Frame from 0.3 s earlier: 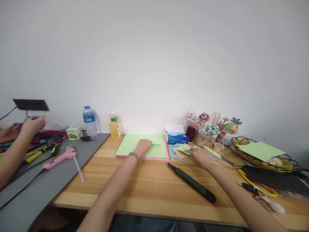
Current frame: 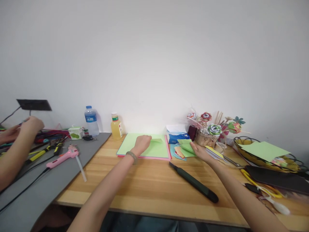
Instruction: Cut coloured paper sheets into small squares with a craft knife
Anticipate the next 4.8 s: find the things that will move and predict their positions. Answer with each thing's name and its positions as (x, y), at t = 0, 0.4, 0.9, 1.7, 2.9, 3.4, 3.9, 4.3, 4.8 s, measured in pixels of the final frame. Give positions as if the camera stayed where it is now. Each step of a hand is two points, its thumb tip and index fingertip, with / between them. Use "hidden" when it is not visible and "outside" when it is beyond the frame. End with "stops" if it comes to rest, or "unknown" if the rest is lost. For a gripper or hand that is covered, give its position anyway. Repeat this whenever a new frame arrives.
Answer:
small green paper piece: (154, 142) (160, 153) (161, 194) (159, 195) (158, 193) (158, 192) (157, 186) (159, 187) (158, 192)
left hand: (151, 143)/(150, 139) (149, 153)/(151, 154) (153, 206)/(157, 205) (148, 197)/(150, 193) unknown
right hand: (186, 149)/(186, 146) (183, 154)/(182, 143) (172, 223)/(163, 199) (171, 195)/(173, 191) (173, 192)/(175, 199) (172, 191)/(174, 199) (171, 188)/(172, 193) (146, 221)/(149, 197) (172, 212)/(165, 195)

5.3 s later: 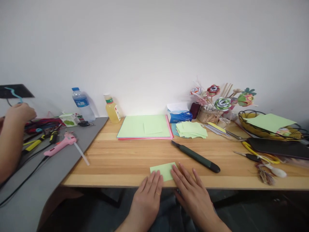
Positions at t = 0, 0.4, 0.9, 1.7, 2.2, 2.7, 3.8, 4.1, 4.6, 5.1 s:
dark green craft knife: (196, 157) (196, 157) (196, 157) (195, 155) (188, 194) (188, 196) (186, 198) (184, 195) (182, 189) (178, 179)
small green paper piece: (164, 172) (163, 173) (166, 174) (158, 160) (157, 166) stops
left hand: (159, 191)/(164, 177) (149, 190)/(159, 180) (149, 192)/(157, 184) (161, 180)/(164, 170) (159, 165)/(162, 159) (160, 165)/(162, 153) (162, 169)/(163, 154) (162, 169)/(163, 154) (162, 167)/(160, 151) (162, 167)/(159, 150)
right hand: (179, 184)/(170, 171) (184, 185)/(174, 172) (184, 187)/(178, 170) (200, 162)/(195, 151) (209, 207)/(185, 191) (213, 210)/(185, 195) (200, 214)/(182, 196) (203, 213)/(182, 193) (197, 202)/(180, 185) (186, 187)/(175, 174)

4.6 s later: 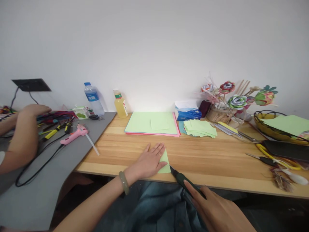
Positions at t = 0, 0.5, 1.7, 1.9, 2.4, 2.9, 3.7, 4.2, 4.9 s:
dark green craft knife: (188, 185) (185, 175) (188, 149) (235, 152) stops
small green paper piece: (163, 162) (163, 161) (163, 162) (161, 166) (173, 158) (199, 128) (199, 126) hidden hidden
small green paper piece: (159, 124) (159, 124) (159, 124) (159, 124) (159, 124) (161, 125) (173, 163) (171, 167) (172, 167)
left hand: (168, 163)/(166, 147) (168, 163)/(166, 147) (162, 156)/(163, 144) (157, 158)/(159, 145) (168, 148)/(166, 148) (159, 130)/(160, 127) (170, 176)/(174, 170) (163, 175)/(164, 179) (159, 164)/(161, 168)
right hand: (204, 200)/(186, 181) (192, 184)/(182, 170) (190, 155)/(184, 146) (176, 164)/(172, 151) (175, 155)/(168, 150) (204, 132)/(201, 127) (190, 176)/(181, 162) (186, 174)/(177, 172) (183, 163)/(183, 152)

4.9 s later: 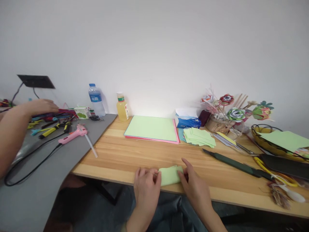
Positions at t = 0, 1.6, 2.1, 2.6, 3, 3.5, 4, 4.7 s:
right hand: (181, 171)/(182, 160) (179, 169)/(179, 174) (178, 172)/(179, 178) (178, 172)/(176, 172) (178, 172)/(176, 173) (178, 169)/(177, 172) (178, 170)/(177, 172) (157, 192)/(160, 174)

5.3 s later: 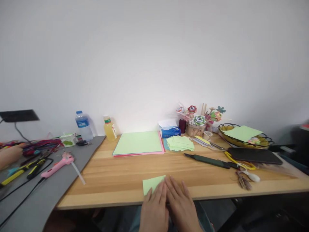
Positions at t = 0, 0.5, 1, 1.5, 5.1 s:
dark green craft knife: (208, 160) (208, 160) (208, 160) (208, 160) (172, 200)
left hand: (166, 201)/(170, 186) (146, 205)/(159, 192) (133, 204)/(149, 194) (132, 207)/(150, 198) unknown
right hand: (169, 195)/(161, 183) (169, 197)/(162, 184) (153, 212)/(152, 192) (177, 205)/(165, 190) (189, 219)/(176, 200)

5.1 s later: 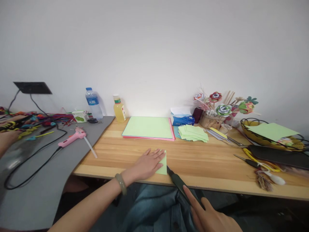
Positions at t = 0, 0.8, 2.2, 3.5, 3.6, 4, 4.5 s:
dark green craft knife: (182, 188) (182, 161) (212, 152) hidden hidden hidden hidden
small green paper piece: hidden (161, 163) (194, 131) hidden hidden hidden hidden
right hand: (200, 208)/(186, 188) (188, 172)/(182, 160) (198, 132)/(195, 129) (168, 138)/(164, 134) (168, 138)/(163, 133) (166, 134)/(162, 132) (166, 123)/(162, 122)

